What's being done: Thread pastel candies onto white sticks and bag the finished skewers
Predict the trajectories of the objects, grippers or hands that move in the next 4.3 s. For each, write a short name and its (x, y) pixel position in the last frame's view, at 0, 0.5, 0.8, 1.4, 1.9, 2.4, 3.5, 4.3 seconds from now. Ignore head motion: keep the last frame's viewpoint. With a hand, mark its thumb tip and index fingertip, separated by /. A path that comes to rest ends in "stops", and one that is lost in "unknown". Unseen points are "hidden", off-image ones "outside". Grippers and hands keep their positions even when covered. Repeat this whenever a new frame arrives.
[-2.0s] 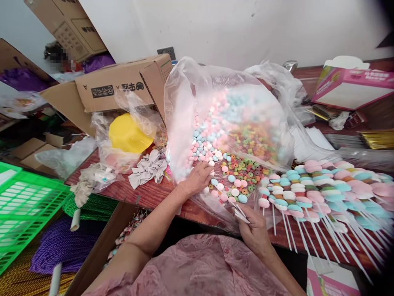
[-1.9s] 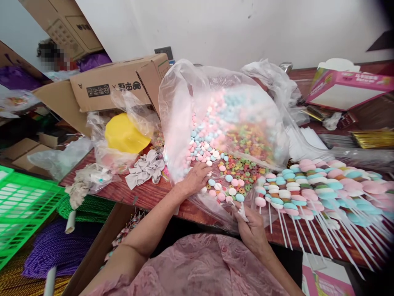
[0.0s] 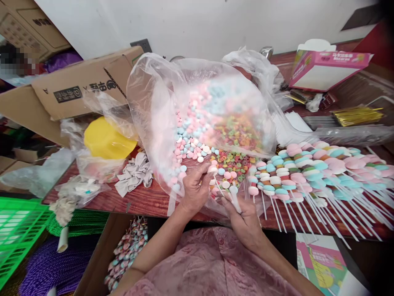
bunch of white sticks: (235, 200) (272, 193) (256, 194) (242, 204) (246, 212) (241, 213) (227, 215) (225, 205)
white skewer stick: (219, 187) (245, 180) (236, 183) (227, 192) (228, 202) (223, 201) (217, 200) (213, 198)
pink macaron candy: (213, 169) (236, 164) (225, 169) (215, 177) (215, 191) (210, 188) (207, 184) (207, 183)
yellow-orange candy ring: hidden hidden hidden (207, 171) (206, 188) (201, 182) (202, 180) hidden
left hand: (214, 175)/(212, 164) (209, 161)/(217, 164) (207, 162)/(214, 165) (208, 173)/(208, 167) (205, 192)/(205, 186) (201, 187)/(196, 180) (206, 191)/(202, 176) (208, 189)/(203, 179)
right hand: (225, 200)/(215, 191) (248, 196)/(242, 189) (242, 199)/(234, 192) (241, 210)/(227, 197) (237, 215)/(223, 207) (239, 216)/(225, 210) (236, 220)/(218, 207) (218, 208)/(206, 200)

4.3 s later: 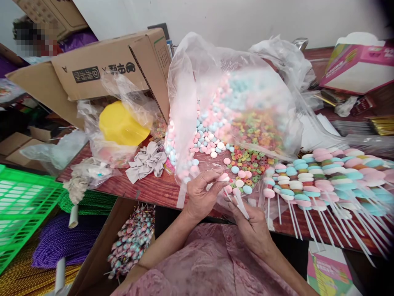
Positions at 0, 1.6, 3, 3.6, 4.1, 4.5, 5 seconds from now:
bunch of white sticks: (241, 204) (281, 235) (298, 234) (288, 229) (257, 215) (256, 220) (249, 219)
white skewer stick: (228, 196) (249, 211) (263, 201) (258, 203) (237, 199) stops
pink macaron candy: (223, 179) (260, 217) (269, 213) (262, 210) (245, 205) (248, 208) (244, 207)
yellow-orange candy ring: hidden (252, 213) (265, 207) (258, 204) (239, 200) (241, 204) (237, 201)
pale pink-white macaron candy: hidden hidden hidden (225, 154) (224, 182) (225, 190) (224, 187)
left hand: (226, 185)/(222, 174) (243, 189)/(245, 189) (220, 150)/(223, 150) (225, 159)/(230, 151) (232, 194)/(224, 180) (236, 199)/(226, 186) (230, 191)/(227, 184)
right hand: (232, 206)/(220, 196) (272, 232)/(253, 221) (267, 221)/(259, 227) (263, 219)/(260, 233) (255, 216)/(241, 212) (262, 223)/(244, 213) (259, 224)/(240, 208)

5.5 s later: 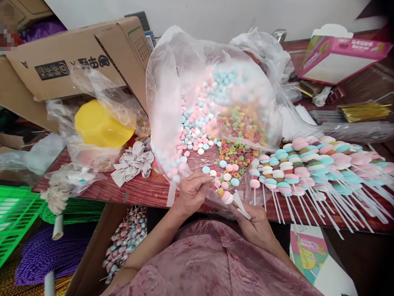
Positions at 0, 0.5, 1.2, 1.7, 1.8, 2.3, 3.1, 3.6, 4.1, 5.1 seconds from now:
bunch of white sticks: (241, 206) (246, 202) (281, 202) (267, 202) (268, 201) (265, 203) (255, 211) (256, 198) (241, 207) (240, 213)
white skewer stick: (223, 193) (227, 190) (255, 183) (244, 188) (244, 187) (242, 190) (235, 196) (239, 189) (234, 191) (228, 193)
pink macaron candy: (227, 197) (229, 195) (258, 189) (248, 193) (249, 192) (246, 195) (240, 200) (243, 193) (238, 197) (234, 197)
yellow-orange candy ring: (222, 192) (225, 189) (254, 183) (243, 187) (244, 187) (242, 189) (235, 195) (238, 188) (232, 190) (228, 193)
pale pink-white macaron candy: (216, 183) (221, 176) (251, 175) (238, 180) (239, 179) (236, 182) (229, 188) (233, 181) (227, 184) (222, 187)
green candy ring: hidden hidden hidden hidden hidden hidden hidden (222, 164) (220, 170) (216, 184)
left hand: (212, 182)/(217, 182) (225, 184)/(227, 173) (220, 152)/(229, 153) (217, 153)/(219, 159) (215, 150)/(214, 157) (213, 148)/(212, 154) (211, 155)/(214, 159) (224, 165)/(221, 159) (226, 183)/(232, 182) (214, 179)/(220, 172)
right hand: (232, 209)/(219, 204) (229, 206)/(219, 202) (256, 199)/(248, 192) (248, 205)/(240, 204) (248, 205)/(241, 208) (247, 207)/(239, 206) (244, 210)/(236, 213) (245, 206)/(243, 216) (252, 212)/(236, 200) (248, 211)/(234, 196)

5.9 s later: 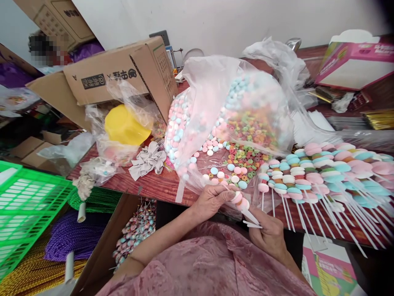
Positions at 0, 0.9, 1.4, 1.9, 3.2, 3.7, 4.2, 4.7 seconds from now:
bunch of white sticks: (251, 219) (254, 215) (252, 217) (251, 219) (248, 216) (247, 214) (247, 210) (244, 211)
white skewer stick: (239, 201) (241, 195) (239, 197) (238, 199) (233, 196) (232, 195) (232, 194) (227, 195)
pink macaron candy: (244, 206) (247, 200) (244, 202) (244, 203) (239, 201) (238, 200) (238, 200) (233, 201)
yellow-orange candy ring: (239, 202) (242, 196) (239, 198) (239, 199) (235, 197) (234, 197) (234, 196) (230, 197)
pale pink-white macaron candy: (236, 197) (237, 191) (235, 193) (234, 194) (230, 192) (229, 191) (230, 191) (225, 192)
green candy ring: hidden (232, 187) (229, 189) (228, 190) (225, 188) (225, 187) (225, 187) (222, 188)
left hand: (237, 194)/(243, 197) (203, 156)/(202, 158) (204, 154)/(205, 158) (205, 156)/(209, 156) (218, 187)/(214, 173) (218, 181)/(213, 169) (219, 184)/(214, 173) (217, 187)/(218, 181)
right hand: (253, 216)/(237, 204) (258, 213)/(245, 201) (258, 214)/(242, 202) (255, 214)/(242, 203) (251, 213)/(238, 201) (249, 213)/(236, 200) (248, 212)/(237, 201) (242, 212)/(231, 202)

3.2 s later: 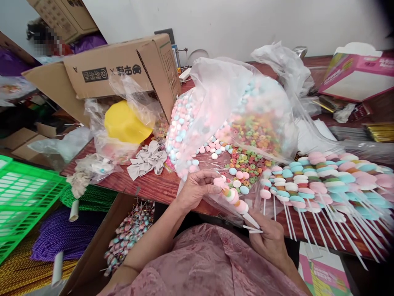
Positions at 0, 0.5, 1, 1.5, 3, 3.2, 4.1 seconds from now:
bunch of white sticks: (251, 223) (250, 221) (249, 217) (246, 218) (245, 211) (242, 211) (237, 208)
white skewer stick: (236, 201) (235, 201) (235, 200) (230, 201) (230, 194) (229, 194) (226, 196)
pink macaron candy: (242, 207) (240, 206) (240, 206) (235, 207) (235, 201) (235, 201) (230, 201)
yellow-orange candy ring: (237, 203) (236, 202) (236, 202) (232, 202) (231, 197) (231, 196) (227, 197)
pale pink-white macaron candy: (233, 197) (232, 196) (232, 196) (228, 197) (227, 192) (227, 192) (224, 192)
left hand: (223, 192)/(218, 177) (221, 186)/(216, 172) (222, 189)/(218, 178) (220, 192)/(222, 186) (213, 177)/(217, 168) (215, 172)/(222, 172) (221, 173)/(230, 188)
right hand: (253, 220)/(241, 207) (251, 220)/(239, 206) (250, 219)/(239, 207) (245, 219)/(233, 208) (241, 213)/(230, 198) (244, 213)/(231, 198) (235, 210)/(225, 211)

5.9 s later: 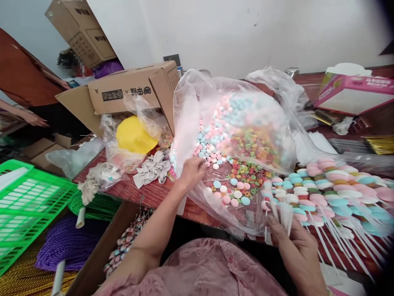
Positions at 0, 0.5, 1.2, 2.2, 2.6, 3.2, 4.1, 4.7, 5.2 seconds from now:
bunch of white sticks: (277, 215) (281, 215) (288, 215) (251, 202) (246, 203) (242, 202) (250, 202) (282, 207) (269, 198)
pink and blue macaron candy: hidden hidden hidden (217, 170) (217, 175) (221, 178) (240, 200) (269, 204) (258, 200)
white skewer stick: hidden hidden hidden (242, 202) (235, 200) (231, 194) (243, 208) (266, 195) (255, 191)
left hand: (207, 169)/(210, 169) (200, 164)/(201, 168) (207, 171)/(211, 166) (220, 174)/(219, 163) (220, 178)/(217, 168) (224, 183)/(222, 174) (238, 204)/(244, 198) (241, 173)/(240, 175) (228, 177)/(231, 176)

